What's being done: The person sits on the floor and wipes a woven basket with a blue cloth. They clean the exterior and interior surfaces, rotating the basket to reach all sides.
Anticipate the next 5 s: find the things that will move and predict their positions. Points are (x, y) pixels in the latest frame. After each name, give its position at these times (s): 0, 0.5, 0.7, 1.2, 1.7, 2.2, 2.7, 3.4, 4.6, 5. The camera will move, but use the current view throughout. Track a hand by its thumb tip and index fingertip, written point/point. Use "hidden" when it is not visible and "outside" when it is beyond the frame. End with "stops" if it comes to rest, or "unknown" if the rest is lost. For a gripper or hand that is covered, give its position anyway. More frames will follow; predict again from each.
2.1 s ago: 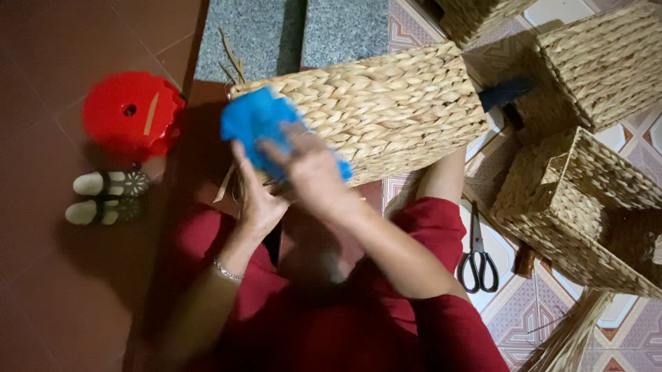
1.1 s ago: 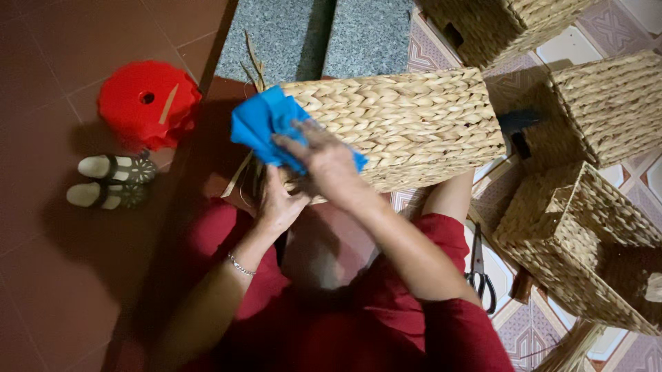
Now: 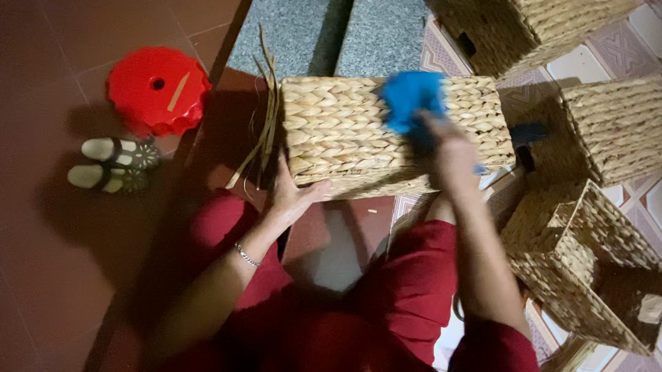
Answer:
woven rectangular basket: (393, 134) (400, 135) (400, 138) (394, 139) (397, 143) (401, 144) (388, 142) (452, 105) (425, 128) (409, 149)
blue cloth: (416, 103) (357, 123) (300, 149) (484, 125) (360, 153) (392, 150) (533, 154) (582, 138) (390, 206) (537, 123)
left hand: (328, 183)/(286, 143) (324, 185)/(297, 153) (319, 191)/(298, 158) (325, 189)/(293, 147) (317, 193)/(290, 154) (299, 171)/(280, 149) (300, 170)/(278, 149) (334, 153)/(325, 121) (331, 92)/(331, 95) (345, 97)/(334, 113)
right hand: (426, 141)/(420, 113) (375, 158)/(360, 136) (328, 186)/(311, 161) (480, 155)/(477, 129) (388, 188)/(374, 168) (395, 193)/(393, 169) (521, 170)/(534, 154) (573, 158)/(582, 143) (394, 242)/(392, 223) (494, 181)/(527, 146)

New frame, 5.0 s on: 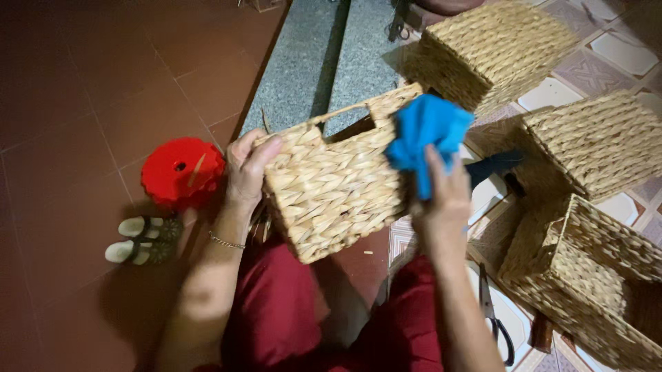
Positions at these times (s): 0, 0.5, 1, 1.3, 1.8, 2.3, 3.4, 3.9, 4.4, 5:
woven rectangular basket: (341, 174) (341, 185) (362, 183) (348, 196) (350, 190) (350, 199) (348, 189) (342, 193) (352, 193) (353, 196)
blue cloth: (428, 134) (389, 141) (280, 239) (443, 140) (278, 237) (345, 205) (282, 259) (409, 166) (316, 186) (294, 264)
left hand: (277, 139)/(275, 153) (272, 143)/(274, 159) (272, 150)/(278, 167) (271, 154)/(273, 172) (256, 160)/(263, 178) (258, 158)/(261, 179) (253, 156)/(263, 172) (263, 153)/(267, 172) (262, 156)/(265, 175) (262, 159)/(267, 176)
right hand: (416, 188)/(423, 152) (395, 200)/(389, 160) (312, 268)/(292, 247) (427, 187)/(438, 151) (305, 270)/(292, 248) (348, 259)/(340, 227) (311, 291)/(288, 270) (399, 217)/(405, 179) (335, 217)/(323, 200) (317, 291)/(297, 273)

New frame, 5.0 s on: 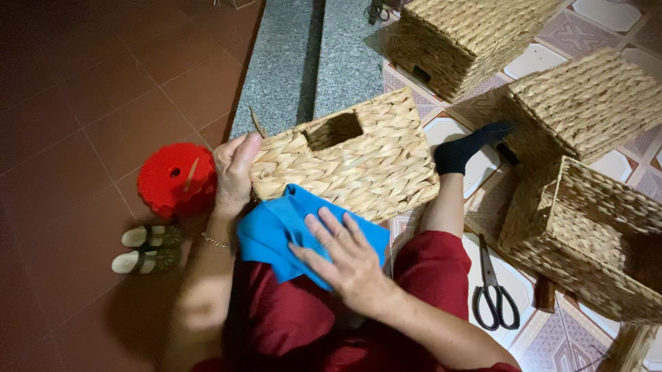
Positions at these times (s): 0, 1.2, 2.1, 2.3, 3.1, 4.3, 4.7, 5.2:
woven rectangular basket: (346, 165) (324, 179) (329, 169) (331, 170) (345, 152) (345, 129) (340, 117) (333, 116)
blue cloth: (295, 234) (389, 277) (388, 170) (380, 123) (395, 190) (329, 212) (366, 164) (378, 141)
left hand: (252, 136)/(259, 154) (273, 205)/(261, 165) (285, 214)/(272, 198) (287, 208)/(274, 193) (287, 160)/(286, 142) (313, 176)/(306, 157) (300, 144)/(293, 132) (290, 140)/(286, 129)
right hand: (320, 258)/(299, 241) (399, 270)/(392, 262) (399, 200)/(392, 169) (378, 143)/(380, 120) (388, 204)/(398, 185) (348, 221)/(330, 212) (361, 183)/(361, 169) (376, 159)/(375, 140)

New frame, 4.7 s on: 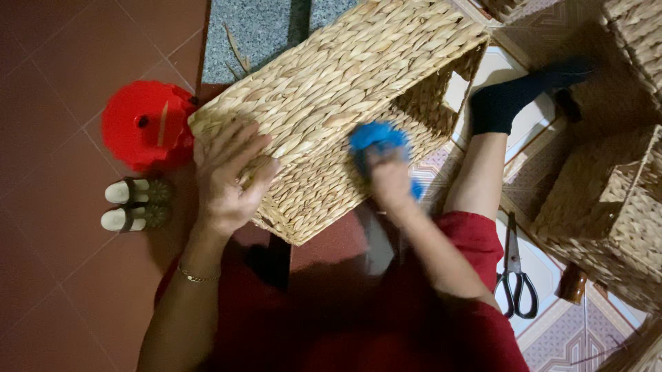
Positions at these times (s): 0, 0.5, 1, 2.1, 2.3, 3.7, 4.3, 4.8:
woven rectangular basket: (341, 112) (330, 114) (331, 126) (334, 125) stops
blue cloth: (379, 147) (397, 116) (295, 209) (383, 149) (418, 131) (390, 137) (412, 136) (307, 216)
left hand: (278, 162)/(267, 139) (262, 158)/(255, 136) (254, 153)/(248, 136) (247, 148)/(247, 134) (250, 146)/(249, 133) (269, 173)/(257, 132) (259, 157)/(232, 135) (235, 141)/(231, 129)
right hand: (369, 173)/(370, 154) (392, 141)/(393, 115) (328, 228)/(296, 207) (404, 177)/(405, 151) (418, 157)/(429, 128) (396, 168)/(401, 137) (416, 169)/(426, 145) (333, 243)/(311, 207)

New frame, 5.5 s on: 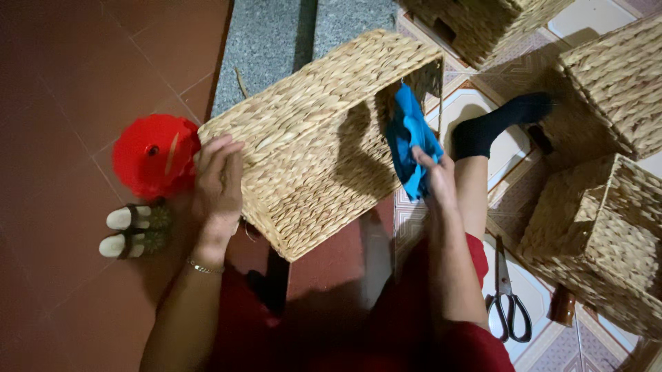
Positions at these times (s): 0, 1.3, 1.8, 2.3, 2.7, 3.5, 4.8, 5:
blue cloth: (412, 143) (403, 99) (392, 122) (388, 138) (292, 204) (289, 213) (385, 190) (386, 188)
left hand: (238, 155)/(242, 147) (241, 153)/(242, 144) (238, 154)/(239, 143) (238, 154)/(239, 146) (245, 168)/(245, 158) stops
right hand: (415, 151)/(415, 139) (405, 120)/(416, 90) (405, 145)/(395, 126) (388, 164)/(389, 146) (313, 228)/(305, 202) (308, 243)/(303, 212) (406, 192)/(402, 177) (387, 214)/(410, 180)

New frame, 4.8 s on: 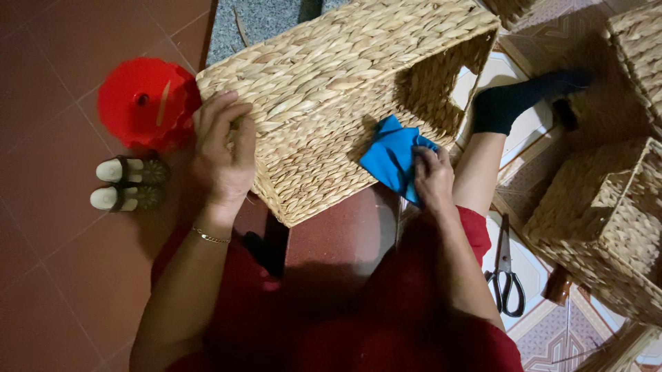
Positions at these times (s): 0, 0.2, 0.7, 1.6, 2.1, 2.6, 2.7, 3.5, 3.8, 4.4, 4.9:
blue cloth: (395, 157) (398, 155) (398, 144) (343, 166) (347, 157) (358, 139) (356, 133) (418, 107) (402, 124) (389, 146) (306, 206)
right hand: (417, 160)/(416, 144) (396, 183)/(424, 148) (401, 170)/(408, 157) (348, 170)/(355, 150) (330, 185)/(338, 167) (371, 136)/(377, 120) (360, 157)/(372, 135) (425, 139)/(429, 111) (403, 147)/(407, 129) (415, 169)/(412, 150) (334, 237)/(315, 211)

